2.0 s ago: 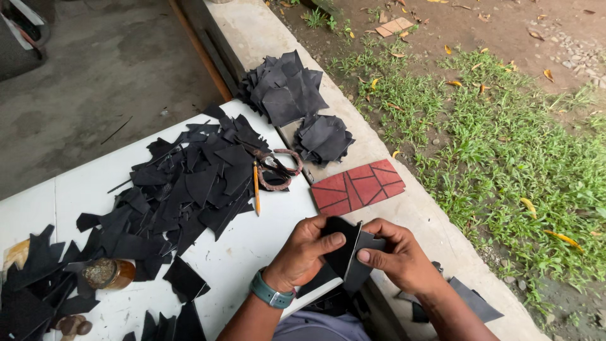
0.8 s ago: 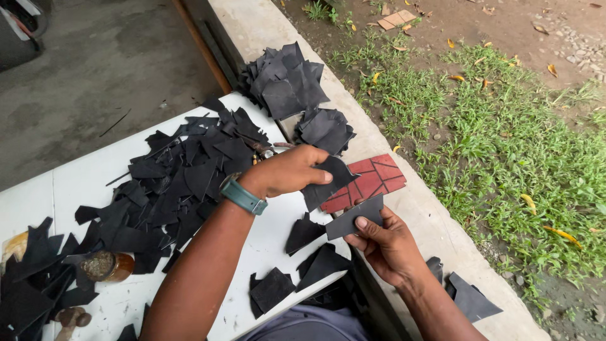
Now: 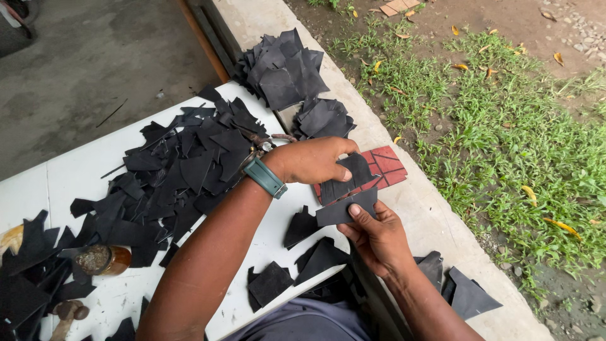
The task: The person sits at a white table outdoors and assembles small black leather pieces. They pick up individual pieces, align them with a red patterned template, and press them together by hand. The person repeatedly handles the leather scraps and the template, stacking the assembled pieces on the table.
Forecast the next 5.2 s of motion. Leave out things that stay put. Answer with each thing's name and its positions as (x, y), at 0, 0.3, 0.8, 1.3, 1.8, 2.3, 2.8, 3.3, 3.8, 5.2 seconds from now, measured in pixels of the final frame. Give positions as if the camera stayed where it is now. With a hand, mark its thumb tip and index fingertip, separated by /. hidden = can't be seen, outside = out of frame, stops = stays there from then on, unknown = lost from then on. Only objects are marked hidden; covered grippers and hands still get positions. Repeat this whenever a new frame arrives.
broad black leather piece: (348, 178) (347, 179) (347, 180) (347, 179) (352, 175) (341, 196) (338, 200) (334, 198) (333, 211) (328, 217)
narrow black leather piece: (347, 207) (345, 207) (342, 208) (342, 206) (336, 207) (364, 218) (362, 218) (362, 219) (362, 219) (356, 226)
left hand: (347, 180)/(356, 167) (346, 180)/(356, 166) (343, 182)/(354, 167) (341, 182)/(353, 165) (342, 182)/(350, 159) (353, 194)/(356, 183) (347, 198)/(345, 175) (349, 198)/(340, 183) (342, 190)/(347, 178) (335, 198)/(330, 179)
right hand: (354, 207)/(349, 198) (353, 207)/(348, 197) (350, 206)/(345, 196) (347, 205)/(344, 195) (343, 197)/(341, 189) (369, 201)/(370, 198) (361, 205)/(365, 200) (358, 203)/(364, 201) (361, 199)/(363, 193) (354, 198)/(353, 195)

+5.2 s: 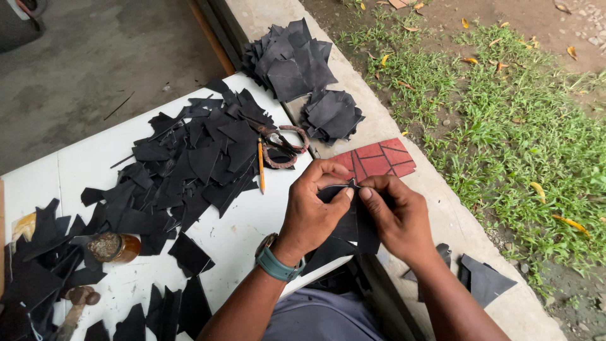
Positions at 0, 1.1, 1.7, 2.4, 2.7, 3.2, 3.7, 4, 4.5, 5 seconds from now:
broad black leather piece: (341, 210) (344, 184) (347, 183) (349, 176) (353, 179) (352, 177) (349, 179) (353, 179) (348, 191) (351, 204)
narrow black leather piece: (367, 220) (374, 197) (379, 195) (383, 188) (388, 190) (388, 188) (384, 190) (387, 191) (380, 202) (383, 213)
left hand: (348, 192)/(344, 172) (351, 204)/(351, 189) (351, 209)/(348, 179) (353, 205)/(351, 180) (355, 207)/(354, 175) (357, 205)/(344, 170) (356, 204)/(354, 189) stops
right hand: (366, 192)/(365, 189) (365, 211)/(364, 201) (367, 211)/(366, 195) (368, 218)/(367, 208) (374, 220)/(370, 212) (372, 215)/(369, 208) (370, 213)/(368, 214) (371, 213)/(367, 215) (370, 208)/(365, 208) (378, 209)/(375, 213)

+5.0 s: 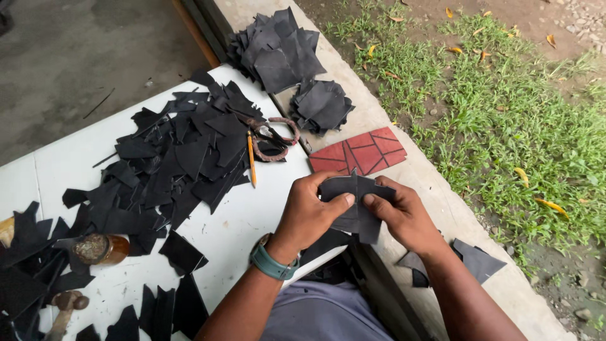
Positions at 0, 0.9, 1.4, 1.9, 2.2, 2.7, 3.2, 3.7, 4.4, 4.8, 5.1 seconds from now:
broad black leather piece: (340, 196) (344, 206) (339, 198) (350, 223) (340, 192) (344, 191) (352, 177) (355, 182) (354, 187) (356, 186) (359, 186)
narrow black leather piece: (372, 204) (372, 224) (370, 210) (367, 232) (374, 198) (377, 197) (382, 181) (375, 181) (378, 182) stops
left hand: (347, 198)/(346, 183) (354, 195)/(351, 192) (350, 191)/(350, 180) (358, 190)/(358, 185) (349, 195)/(345, 169) (345, 199)/(338, 161) (354, 186)/(346, 161) (360, 200)/(359, 175) stops
right hand: (367, 199)/(365, 203) (367, 197)/(369, 200) (369, 195)/(366, 192) (370, 191)/(373, 196) (370, 196)/(370, 196) (369, 192)/(372, 192) (381, 189)/(399, 166) (369, 216)/(366, 187) (368, 210)/(367, 179) (369, 203)/(367, 171) (374, 219)/(371, 186)

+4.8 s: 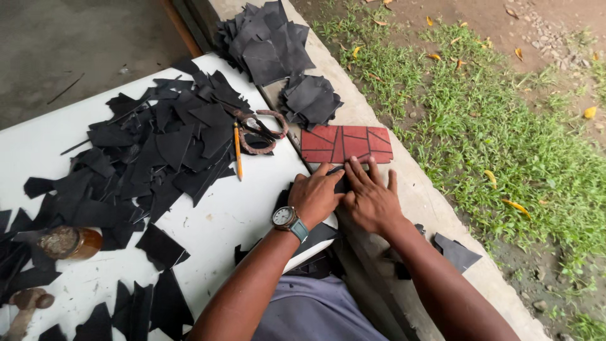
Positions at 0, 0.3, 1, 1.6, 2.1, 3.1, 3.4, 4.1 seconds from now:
red patterned template: (347, 144) (347, 144) (347, 144) (347, 144) (347, 144) (341, 160) (337, 159) (282, 186)
broad black leather piece: (341, 180) (344, 180) (326, 189) (308, 176) (313, 161) (305, 100) stops
narrow black leather piece: (363, 177) (364, 177) (351, 196) (338, 182) (337, 169) (321, 109) stops
pointed black leather piece: (287, 203) (287, 203) (287, 203) (287, 203) (287, 203) (287, 203) (296, 197) (252, 202)
left hand: (346, 197)/(340, 170) (348, 197)/(340, 171) (317, 179)/(312, 157) (309, 189)/(304, 170) (313, 174)/(309, 161) (295, 118)/(284, 112) (297, 206)/(279, 196) (254, 191)/(246, 181)
right hand: (352, 198)/(351, 166) (356, 214)/(354, 181) (355, 195)/(370, 149) (328, 191)/(335, 162) (326, 175)/(340, 150) (339, 185)/(334, 161) (342, 183)/(339, 153) (304, 205)/(295, 166)

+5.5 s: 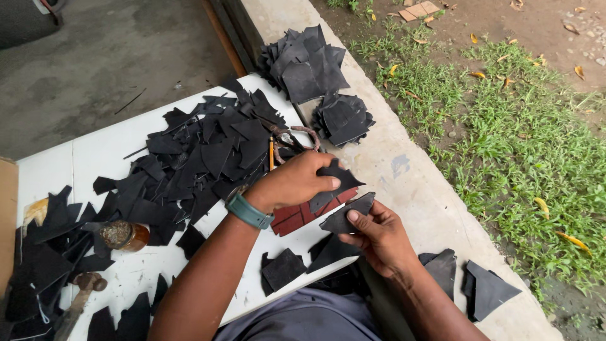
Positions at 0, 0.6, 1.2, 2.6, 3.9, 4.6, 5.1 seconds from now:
pointed black leather piece: (336, 182) (351, 180) (355, 177) (356, 178) (351, 202) (350, 213) (352, 206)
triangular black leather piece: (347, 215) (347, 211) (345, 209) (344, 207) (370, 219) (372, 225) (372, 224)
left hand: (338, 184)/(344, 176) (348, 181)/(358, 163) (347, 186)/(355, 154) (347, 187)/(358, 159) (356, 202)/(354, 186) (358, 197)/(360, 185) (362, 194)/(357, 179)
right hand: (353, 213)/(346, 203) (352, 209)/(345, 200) (350, 209)/(345, 198) (350, 207)/(345, 197) (373, 209)/(374, 203) (374, 204)/(373, 199) (375, 197)/(378, 196)

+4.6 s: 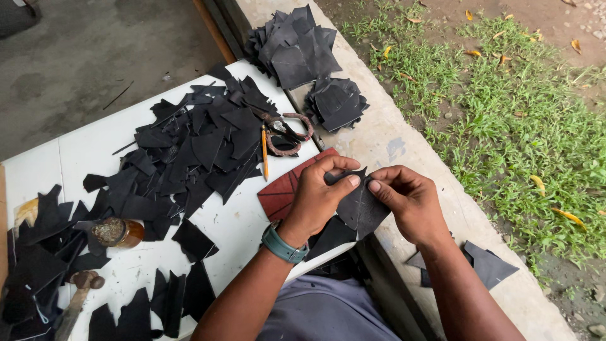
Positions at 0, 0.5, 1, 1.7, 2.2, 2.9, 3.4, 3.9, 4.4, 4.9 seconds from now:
pointed black leather piece: (349, 197) (352, 189) (351, 177) (350, 178) (351, 176) (350, 175) (349, 175) (354, 182) (362, 173) (357, 177)
triangular black leather piece: (372, 207) (372, 207) (383, 190) (385, 189) (385, 190) (383, 185) (384, 184) (388, 190) (393, 185) (389, 189)
left hand: (357, 180)/(359, 168) (361, 176)/(356, 161) (360, 188)/(358, 178) (360, 198)/(359, 170) (359, 195)/(356, 168) (360, 199)/(356, 171) (358, 207)/(356, 172) (363, 204)/(353, 170) (366, 197)/(363, 173) (361, 199)/(359, 177)
right hand: (374, 186)/(372, 182) (374, 180)/(378, 178) (387, 186)/(387, 175) (380, 208)/(376, 195) (375, 203)/(373, 200) (378, 210)/(373, 192) (375, 211)/(369, 192) (369, 205)/(372, 196) (383, 198)/(376, 190) (373, 200)/(374, 202)

